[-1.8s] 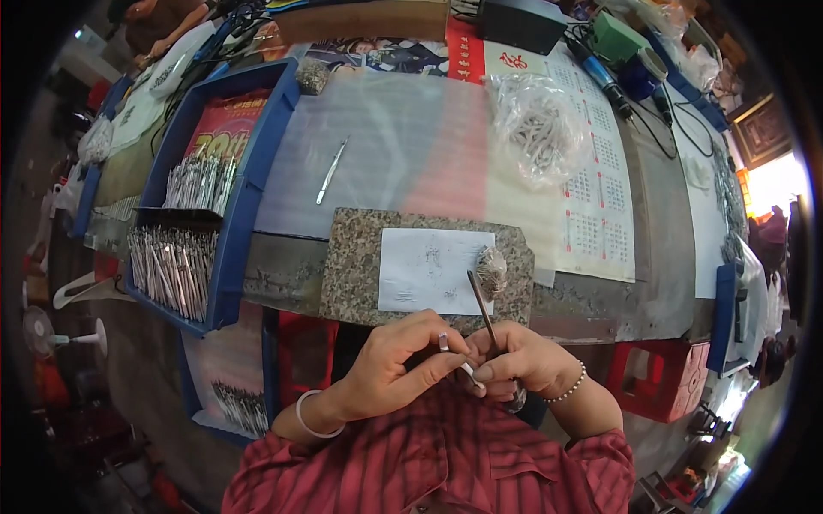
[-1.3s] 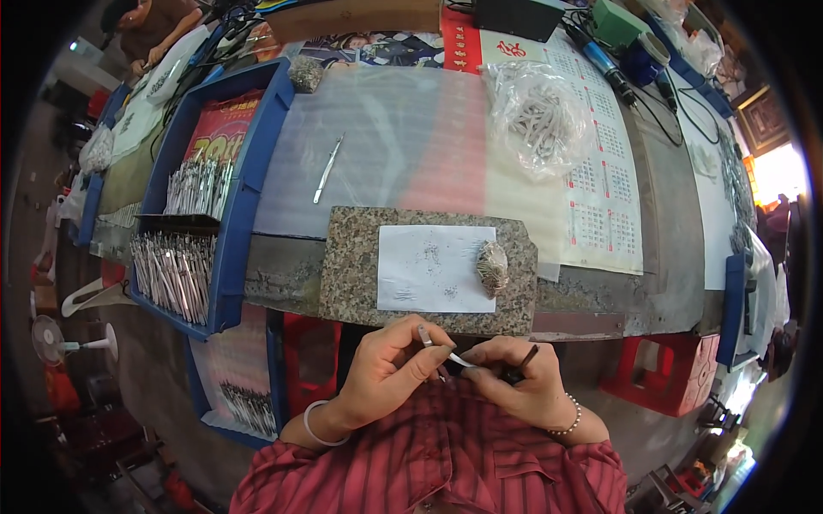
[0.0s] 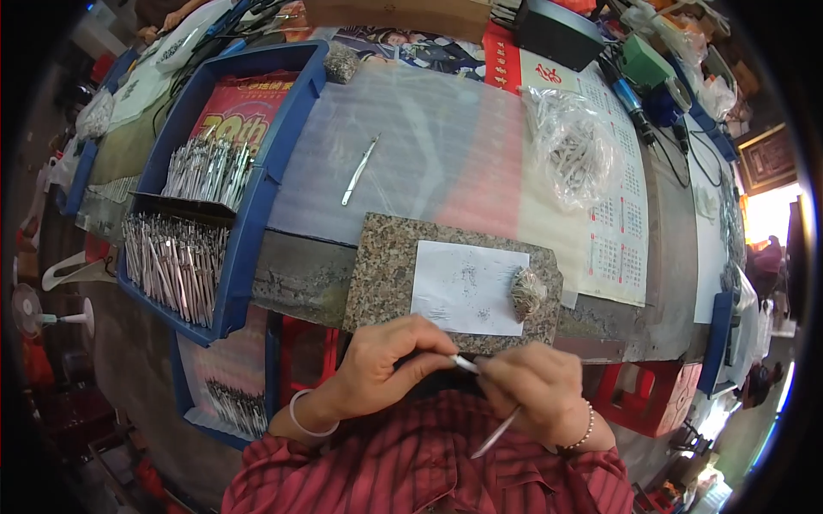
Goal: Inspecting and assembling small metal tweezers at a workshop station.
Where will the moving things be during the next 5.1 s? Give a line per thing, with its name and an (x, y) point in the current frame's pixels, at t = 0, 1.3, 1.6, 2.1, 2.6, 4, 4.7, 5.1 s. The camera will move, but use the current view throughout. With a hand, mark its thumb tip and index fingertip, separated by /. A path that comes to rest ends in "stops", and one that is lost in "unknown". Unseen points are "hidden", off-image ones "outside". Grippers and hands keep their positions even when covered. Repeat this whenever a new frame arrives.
dark long-handled hand tool: (525, 392) (470, 336) (515, 325) (573, 371) (568, 346) (545, 287) (576, 342) (519, 354)
slim silver metal strip: (502, 428) (417, 294) (437, 303) (454, 305) (453, 303) (361, 169) stops
left hand: (445, 361)/(449, 347) (402, 310)/(406, 294) (408, 307)/(409, 294) (405, 307)/(406, 295) (402, 301)/(401, 292) (414, 311)/(419, 282) (348, 331)/(347, 300) (165, 197)/(167, 181)
right hand: (490, 386)/(490, 363) (421, 327)/(432, 301) (477, 306)/(459, 284) (494, 329)/(492, 304) (607, 331)/(553, 327) (529, 312)/(549, 277) (528, 349)/(540, 330) (495, 362)/(493, 352)

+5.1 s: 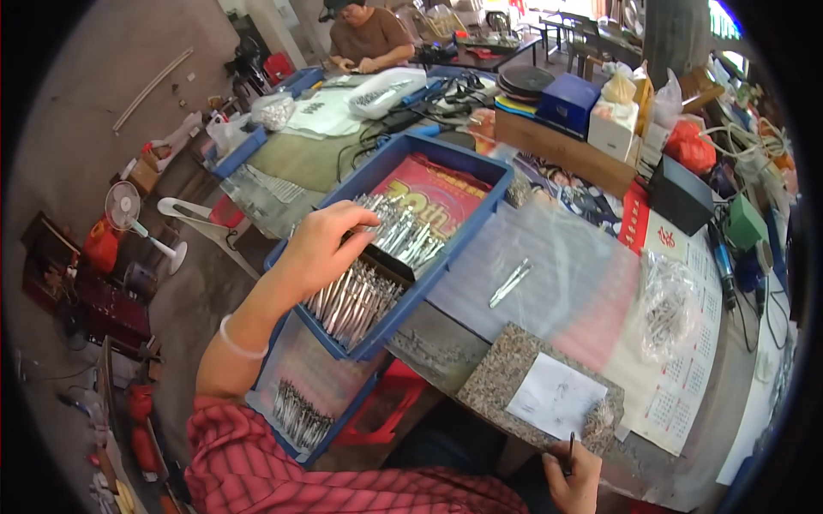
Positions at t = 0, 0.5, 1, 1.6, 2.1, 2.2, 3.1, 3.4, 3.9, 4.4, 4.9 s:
dark long-handled hand tool: (570, 456) (578, 453) (572, 456) (694, 402) (645, 316) (641, 314) (547, 468) (576, 464) (547, 492) (583, 484) (628, 471)
slim silver metal strip: hidden hidden (370, 192) (493, 431) (482, 474) (484, 472) (516, 456) (515, 463) (520, 468) (511, 497) (551, 410)
small white plastic sleeve: hidden hidden hidden hidden hidden hidden (528, 467) (526, 466) (522, 459) (509, 453) hidden
left hand: (370, 238)/(375, 227) (372, 236)/(365, 226) (364, 213)/(357, 211) (461, 431)/(466, 422) (477, 477)/(488, 471) (477, 477)/(492, 471) (519, 461)/(523, 456) (517, 450)/(521, 450) (512, 443)/(525, 437) (507, 443)/(518, 442) (523, 412)/(527, 404)
right hand: (550, 457)/(552, 449) (553, 454)/(556, 449) (552, 456)/(555, 445) (663, 405)/(663, 402) (659, 327)/(656, 326) (660, 326)/(657, 324) (523, 476)/(541, 444) (536, 477)/(543, 458) (526, 479)/(532, 468) (508, 481)/(516, 463) (609, 457)/(600, 426)

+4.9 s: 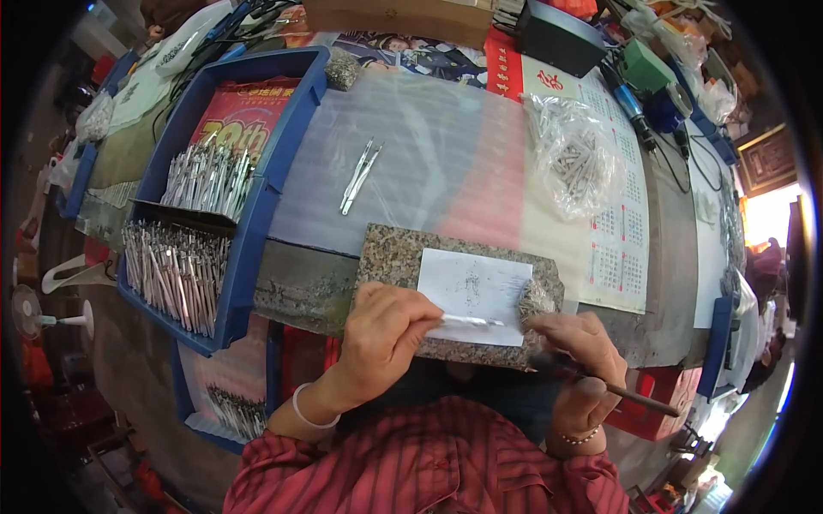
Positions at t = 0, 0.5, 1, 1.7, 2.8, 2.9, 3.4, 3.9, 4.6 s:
dark long-handled hand tool: (604, 385) (524, 359) (480, 338) (524, 334) (530, 348) (528, 350) (529, 359) (538, 360) (539, 359)
slim silver metal strip: (469, 320) (442, 315) (420, 303) (433, 311) (357, 169) (342, 160) (360, 180) stops
left hand: (435, 332)/(435, 323) (418, 319)/(422, 305) (404, 317)/(409, 300) (407, 316)/(407, 303) (319, 207)/(315, 207) (319, 190)/(315, 192) (176, 179)/(176, 175) (196, 142)/(201, 140) (219, 154)/(211, 149)
right hand: (573, 378)/(542, 329) (461, 340)/(465, 313) (417, 334)/(428, 307) (462, 325)/(465, 300) (504, 352)/(487, 354) (499, 356)/(488, 357) (503, 361)/(493, 364) (504, 362)/(494, 363) (502, 361)/(491, 358)

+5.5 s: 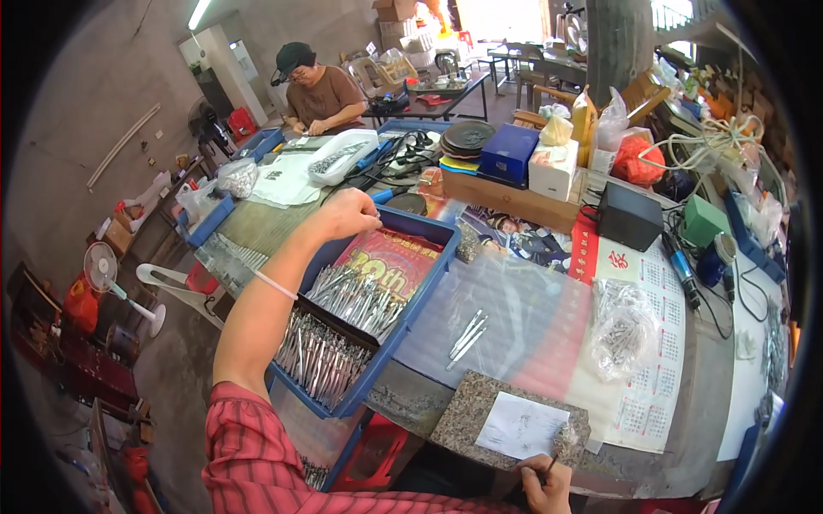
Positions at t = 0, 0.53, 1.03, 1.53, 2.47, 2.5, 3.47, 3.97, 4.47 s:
dark long-handled hand tool: (548, 468) (570, 450) (575, 481) (543, 474) (563, 454) (565, 455) (611, 335) (610, 342) (633, 382)
slim silver metal strip: (370, 216) (547, 455) (556, 477) (529, 473) (533, 457) (538, 456) (481, 457) (488, 433) (471, 466)
left hand: (376, 226)/(370, 221) (553, 465)/(557, 449) (348, 279)/(349, 267) (347, 256)/(342, 255) (508, 473)/(513, 461) (509, 473)/(513, 463) (436, 459)/(440, 450) (445, 428)/(447, 424) (448, 450)/(457, 451)
right hand: (527, 469)/(525, 466) (523, 468)/(531, 460) (542, 486)/(543, 482) (510, 479)/(513, 482) (518, 465)/(518, 459) (518, 468)/(519, 461) (629, 344)/(627, 344) (626, 347)/(625, 342) (629, 397)/(630, 384)

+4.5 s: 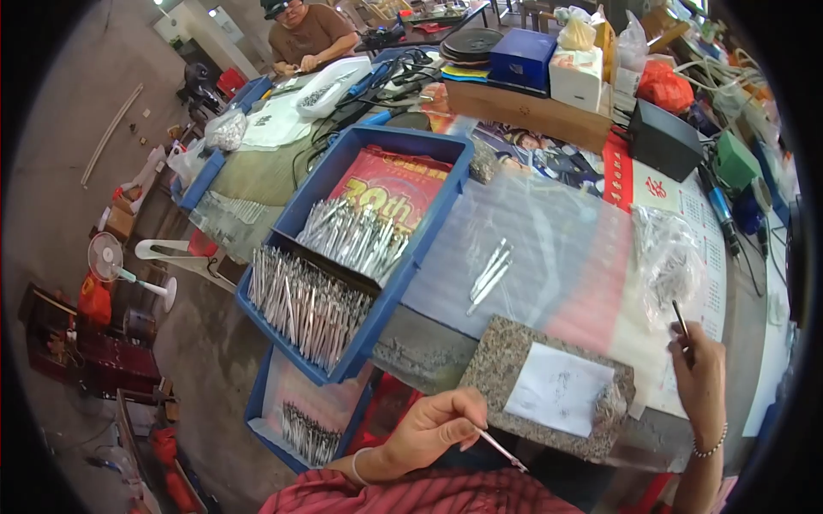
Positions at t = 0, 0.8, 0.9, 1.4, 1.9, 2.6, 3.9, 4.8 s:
dark long-handled hand tool: (684, 333) (584, 454) (584, 450) (600, 456) (606, 464) (569, 497) hidden (585, 443)
slim silver metal strip: (498, 447) (515, 494) (515, 490) (514, 494) (517, 483) (517, 483) outside (532, 396)
small white plastic sleeve: hidden (542, 477) (543, 475) (562, 466) (565, 456) (529, 470) (520, 459) hidden
left hand: (468, 427)/(480, 426) (529, 467)/(539, 462) (530, 463)/(538, 458) (542, 449)/(549, 450) (519, 451)/(531, 439) (513, 452)/(523, 442) (513, 450)/(515, 441) (511, 404)/(521, 390)
right hand: (679, 351)/(681, 334) (559, 477)/(553, 455) (559, 472)/(552, 454) (543, 469)/(550, 457) (553, 473)/(571, 447) (535, 482)/(537, 469) (533, 484)/(531, 466) (549, 428)/(560, 408)

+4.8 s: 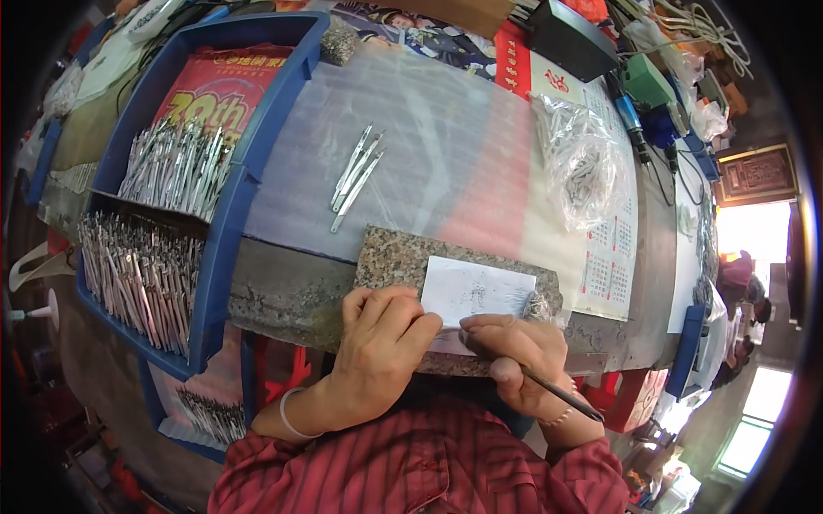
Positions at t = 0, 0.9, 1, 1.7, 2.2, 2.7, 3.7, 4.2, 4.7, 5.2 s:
dark long-handled hand tool: (534, 378) (503, 373) (516, 347) (540, 374) (570, 369) (536, 368) (535, 376) (546, 385) stops
slim silver metal strip: (450, 328) (428, 328) (429, 324) (445, 325) (462, 328) (458, 316) (362, 177) stops
left hand: (424, 339)/(434, 322) (410, 336)/(418, 314) (408, 337)/(416, 315) (410, 329)/(417, 319) (406, 322)/(407, 317) (395, 313)/(397, 309) (376, 336)/(369, 325) (266, 361)/(273, 334) (150, 225)/(145, 217) (132, 152)/(133, 146)
right hand: (484, 366)/(491, 339) (436, 358)/(445, 330) (453, 350)/(455, 325) (494, 350)/(492, 327) (552, 369)/(524, 374) (505, 376)/(499, 378) (505, 373)/(494, 378) (517, 376)/(510, 377) (515, 378)/(507, 378) (514, 383)/(508, 380)

